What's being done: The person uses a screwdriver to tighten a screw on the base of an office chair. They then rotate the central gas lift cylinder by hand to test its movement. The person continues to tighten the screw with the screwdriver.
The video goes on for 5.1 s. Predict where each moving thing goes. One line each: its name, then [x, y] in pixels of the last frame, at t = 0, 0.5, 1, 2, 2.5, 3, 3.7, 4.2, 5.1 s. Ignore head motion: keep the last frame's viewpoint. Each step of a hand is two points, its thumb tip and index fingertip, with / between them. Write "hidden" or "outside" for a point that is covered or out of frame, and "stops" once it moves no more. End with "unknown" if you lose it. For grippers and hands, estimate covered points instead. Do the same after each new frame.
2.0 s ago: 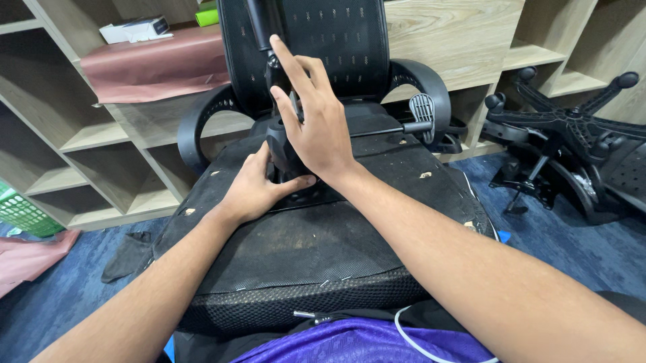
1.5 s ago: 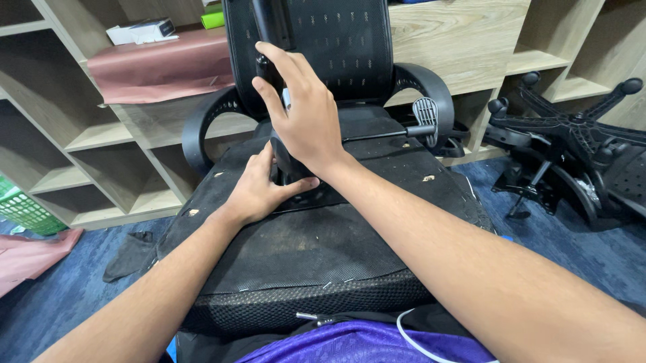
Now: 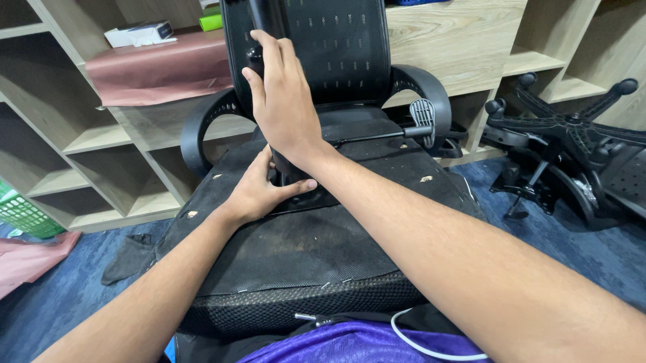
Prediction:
black-handled screwdriver: [262, 81] [265, 88] [262, 85] [266, 84] [274, 75] [267, 78] stops
right hand: [248, 68]/[254, 28] [244, 73]/[255, 62] [248, 74]/[251, 40] [248, 70]/[254, 41] [267, 55]/[272, 21] [248, 57]/[258, 30] [248, 57]/[262, 49] [262, 59]/[267, 29] [256, 58]/[255, 44]

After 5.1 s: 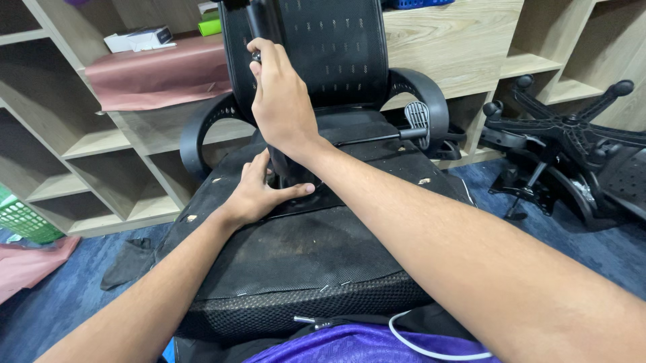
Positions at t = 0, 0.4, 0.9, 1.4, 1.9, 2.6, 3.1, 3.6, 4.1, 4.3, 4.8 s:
left hand: [311, 193]/[284, 155] [310, 190]/[287, 151] [312, 191]/[286, 153] [311, 192]/[285, 142] [311, 192]/[288, 146] [310, 193]/[286, 149] [311, 192]/[286, 145] [310, 193]/[288, 147] stops
right hand: [253, 63]/[252, 49] [244, 62]/[250, 57] [255, 62]/[259, 36] [246, 65]/[253, 39] [252, 64]/[257, 44] [249, 66]/[253, 55] [250, 66]/[260, 43] [253, 67]/[254, 44] [248, 70]/[253, 45] [256, 68]/[261, 38] [247, 68]/[254, 48]

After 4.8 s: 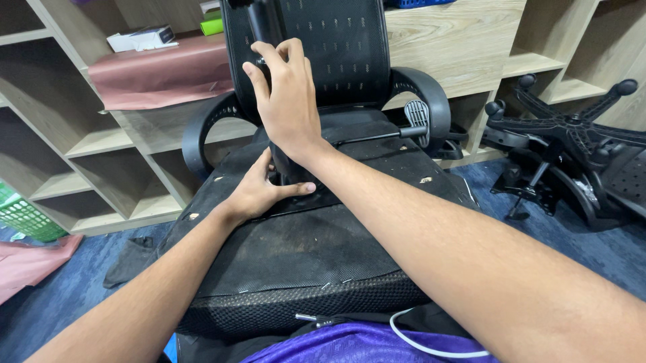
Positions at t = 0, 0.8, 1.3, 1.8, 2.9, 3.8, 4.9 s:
left hand: [312, 190]/[292, 149] [310, 190]/[284, 146] [311, 191]/[291, 150] [313, 192]/[281, 150] [313, 192]/[281, 141] stops
right hand: [248, 67]/[256, 46] [259, 65]/[260, 38] [245, 69]/[254, 46] [250, 65]/[259, 45] [257, 66]/[253, 47] [248, 70]/[256, 53] [255, 71]/[247, 57]

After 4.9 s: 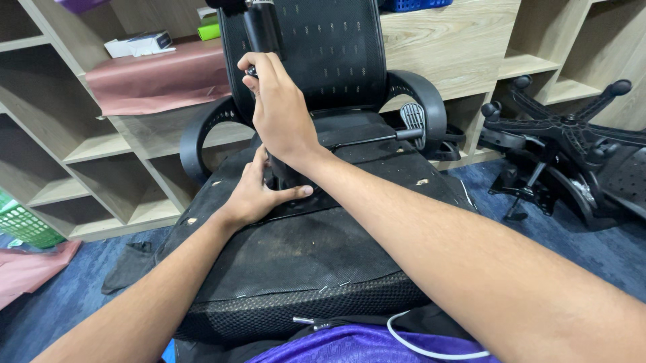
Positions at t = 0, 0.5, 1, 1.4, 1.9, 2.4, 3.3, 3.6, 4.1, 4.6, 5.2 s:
right hand: [250, 77]/[243, 63] [246, 76]/[254, 69] [255, 73]/[257, 57] [242, 78]/[250, 62] [245, 79]/[257, 55] [250, 77]/[261, 59] [247, 80]/[258, 66] [239, 93]/[256, 66] [247, 85]/[265, 64] [253, 82]/[268, 57] [257, 83]/[260, 61]

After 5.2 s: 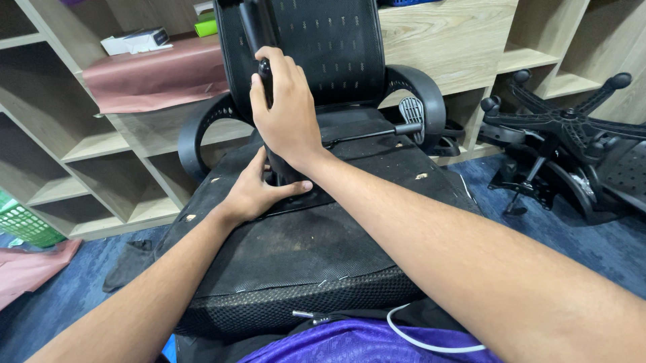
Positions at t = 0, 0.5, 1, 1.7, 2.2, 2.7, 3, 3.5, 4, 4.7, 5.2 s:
right hand: [254, 78]/[257, 55] [245, 81]/[259, 47] [265, 78]/[268, 52] [254, 80]/[262, 46] [254, 78]/[262, 67] [264, 79]/[269, 54] [252, 80]/[262, 71] [260, 83]/[262, 55] [246, 81]/[252, 54] [253, 80]/[260, 73] [256, 81]/[256, 49]

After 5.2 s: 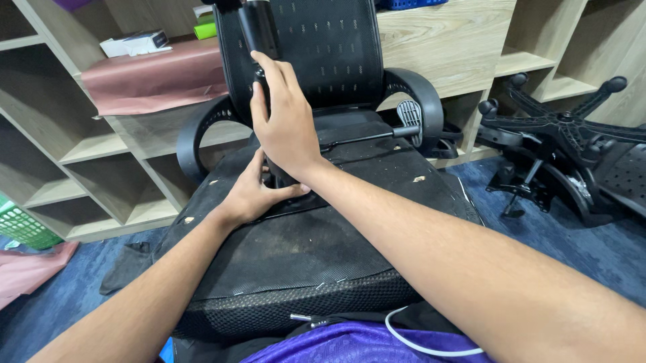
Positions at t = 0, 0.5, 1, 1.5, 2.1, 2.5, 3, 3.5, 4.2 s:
right hand: [256, 86]/[256, 53] [251, 87]/[258, 65] [261, 87]/[262, 53] [252, 90]/[259, 69] [264, 92]/[266, 78] [252, 88]/[258, 67] [252, 77]/[257, 53] [250, 72]/[256, 65] [261, 72]/[268, 49]

